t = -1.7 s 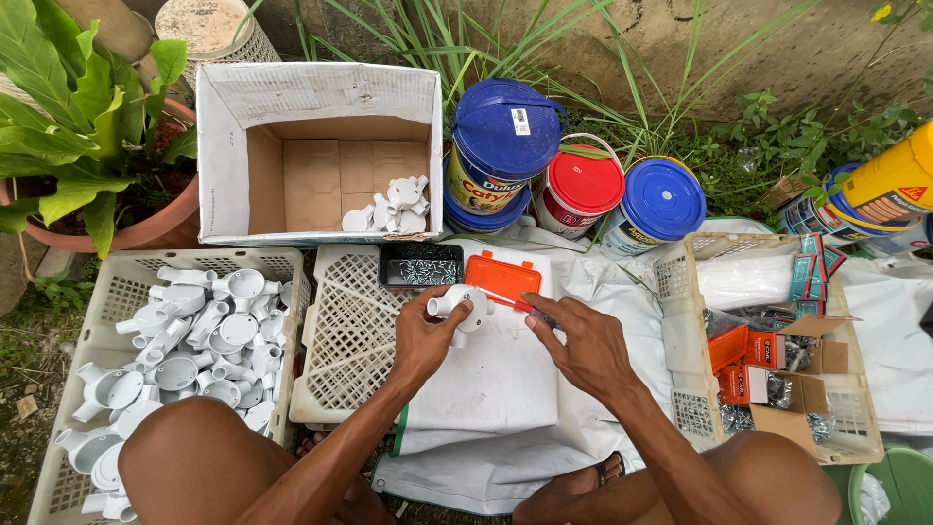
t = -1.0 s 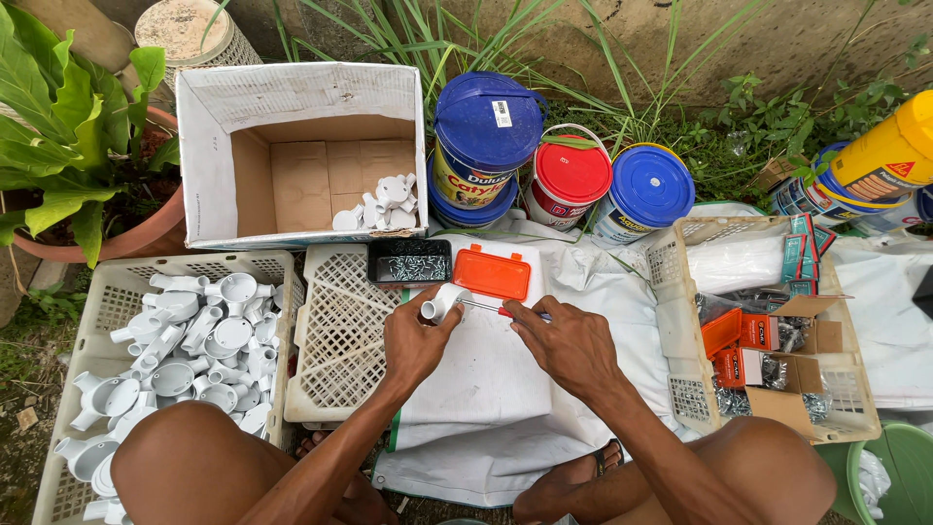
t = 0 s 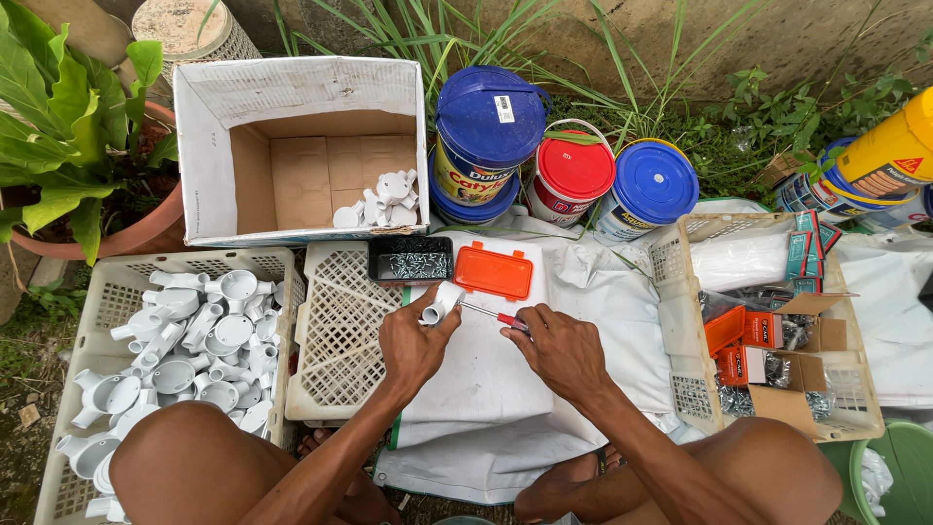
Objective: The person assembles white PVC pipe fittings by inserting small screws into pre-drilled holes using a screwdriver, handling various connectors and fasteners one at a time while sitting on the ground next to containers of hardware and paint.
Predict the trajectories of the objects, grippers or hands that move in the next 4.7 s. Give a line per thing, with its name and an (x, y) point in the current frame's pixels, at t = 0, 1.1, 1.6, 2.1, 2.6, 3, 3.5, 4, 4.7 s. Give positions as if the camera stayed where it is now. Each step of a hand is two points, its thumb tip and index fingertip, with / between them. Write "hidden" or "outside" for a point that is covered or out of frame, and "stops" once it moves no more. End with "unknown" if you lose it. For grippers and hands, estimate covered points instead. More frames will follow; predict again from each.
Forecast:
screwdriver with red and blue handle: (507, 319) (504, 317) (501, 310) (498, 313) (494, 326) (497, 309) (493, 315) (492, 307) (492, 315)
right hand: (506, 331)/(520, 322) (496, 323)/(514, 312) (500, 318)/(515, 312) (500, 323)/(510, 310) (497, 315)/(503, 348) (498, 316)/(504, 302) (489, 319)/(493, 325) (493, 317)/(492, 299) (493, 319)/(493, 327)

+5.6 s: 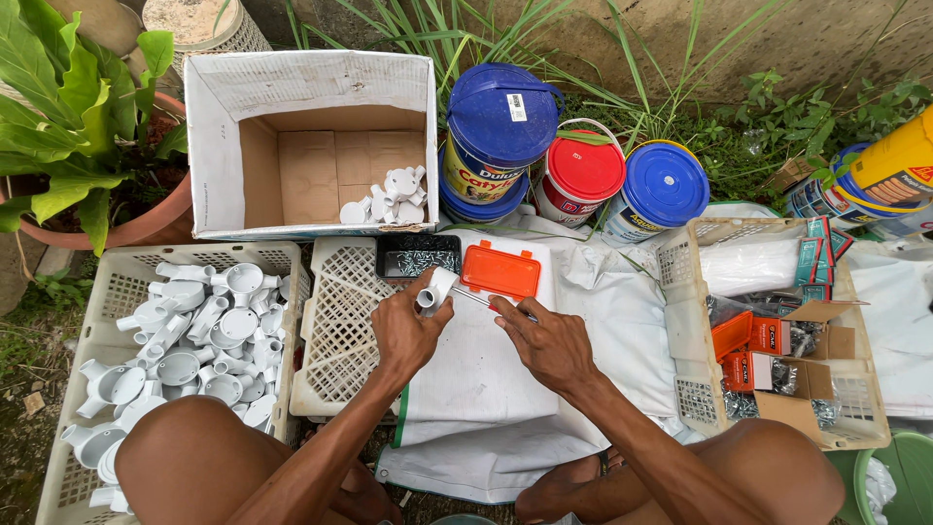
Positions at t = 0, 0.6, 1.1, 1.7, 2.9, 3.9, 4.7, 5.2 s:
white round PVC junction box with lid: (437, 287) (438, 293) (437, 295) (432, 297) (401, 277) (395, 179) (389, 162) (389, 162)
screwdriver with red and blue handle: (500, 308) (498, 312) (495, 317) (487, 318) (485, 302) (446, 334) (454, 337) (438, 334)
left hand: (449, 303)/(435, 274) (449, 309)/(437, 278) (448, 311)/(434, 278) (440, 315)/(425, 283) (393, 281)/(377, 266) (386, 190)/(368, 177) (324, 179)/(332, 174) (250, 264)/(257, 261)
right hand: (501, 318)/(490, 299) (503, 314)/(491, 308) (501, 317)/(489, 311) (492, 318)/(481, 313) (490, 302)/(485, 307) (459, 340)/(447, 330) (465, 346)/(456, 330) (446, 348)/(439, 320)

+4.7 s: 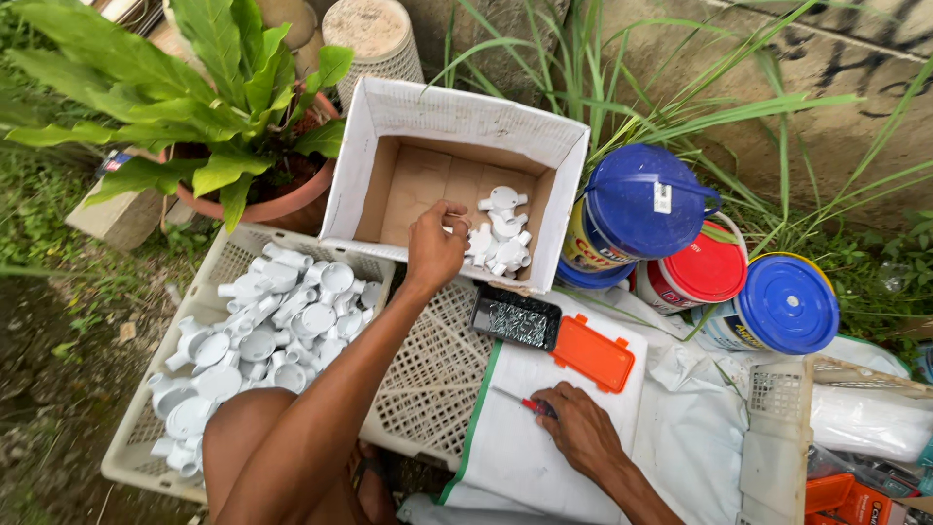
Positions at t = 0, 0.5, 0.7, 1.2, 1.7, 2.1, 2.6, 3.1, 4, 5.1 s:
screwdriver with red and blue handle: (531, 405) (521, 397) (521, 395) (538, 386) stops
white three-way PVC junction box: hidden hidden hidden hidden hidden (375, 337) (459, 378) (476, 380) stops
left hand: (460, 221)/(467, 217) (369, 285)/(373, 281) (353, 319)/(357, 317) (312, 374)/(302, 350) (314, 373)/(295, 353) (380, 365)/(361, 317) (450, 408)/(459, 358) (468, 409)/(471, 359) (311, 366)/(313, 351) (320, 359)/(323, 349)
right hand: (540, 419)/(534, 399) (524, 419)/(523, 386) (520, 401)/(526, 369) (539, 398)/(542, 386) (545, 401)/(547, 386) (556, 409)/(558, 390) (577, 429)/(577, 408) (572, 430)/(571, 409) (569, 387)/(588, 405) (573, 391)/(591, 407)

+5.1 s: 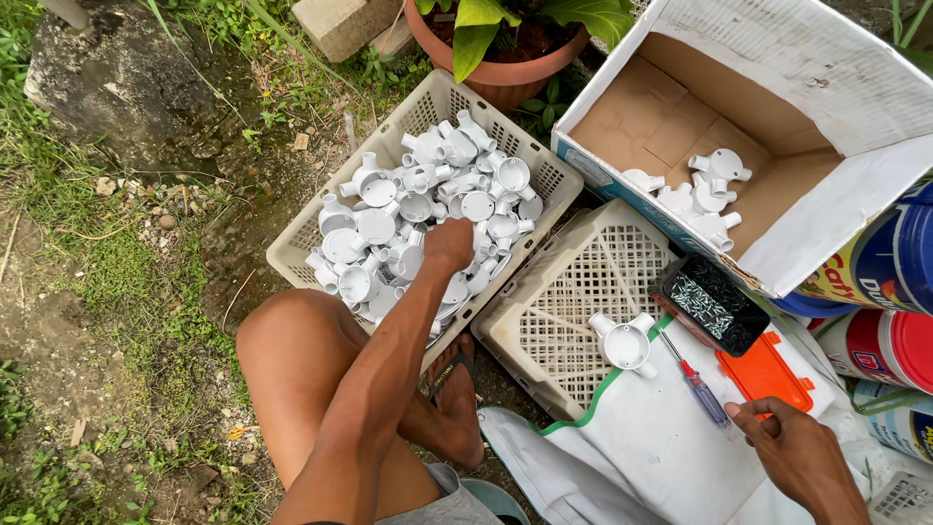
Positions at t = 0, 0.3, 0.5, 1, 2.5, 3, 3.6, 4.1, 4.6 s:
white three-way PVC junction box: (625, 346) (625, 346) (625, 346) (625, 346) (639, 352) (638, 350) (639, 346) (658, 356) (780, 450)
white round PVC lid: hidden hidden hidden hidden (636, 349) (638, 348) (639, 346) (658, 356) (776, 454)
left hand: (459, 245)/(462, 237) (443, 252)/(446, 262) (436, 258)/(443, 264) (515, 254)/(506, 250) (616, 368)/(662, 337) (617, 365)/(663, 336) (626, 370)/(641, 322) (642, 380)/(658, 331) (750, 474)/(812, 444)
right hand: (734, 403)/(739, 426) (732, 407)/(737, 426) (731, 410)/(737, 426) (743, 434)/(744, 443) (737, 476)/(740, 460) (731, 471)/(735, 456) (723, 464)/(727, 449) (739, 461)/(739, 440) (792, 462)/(788, 439)

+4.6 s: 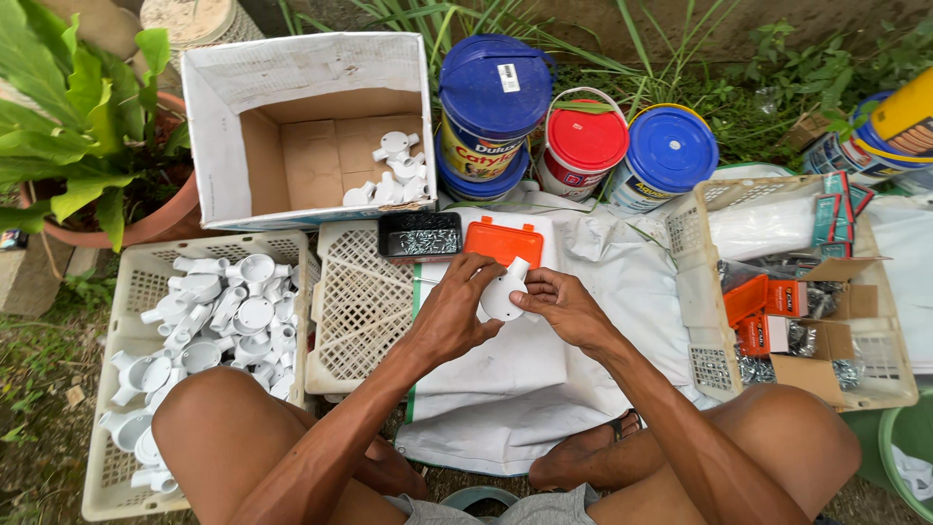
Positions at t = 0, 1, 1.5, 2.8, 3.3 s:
white three-way PVC junction box: (504, 293) (516, 279) (512, 278) (465, 303) (461, 303)
white round PVC lid: (503, 298) (516, 284) (512, 283) (465, 303) (461, 305)
left hand: (494, 325)/(504, 275) (508, 287)/(498, 247) (505, 285)/(492, 247) (468, 296)/(466, 299) (467, 296)/(463, 299)
right hand: (513, 294)/(516, 280) (518, 282)/(517, 270) (513, 282)/(512, 271) (441, 241)/(444, 242) (447, 235)/(452, 245)

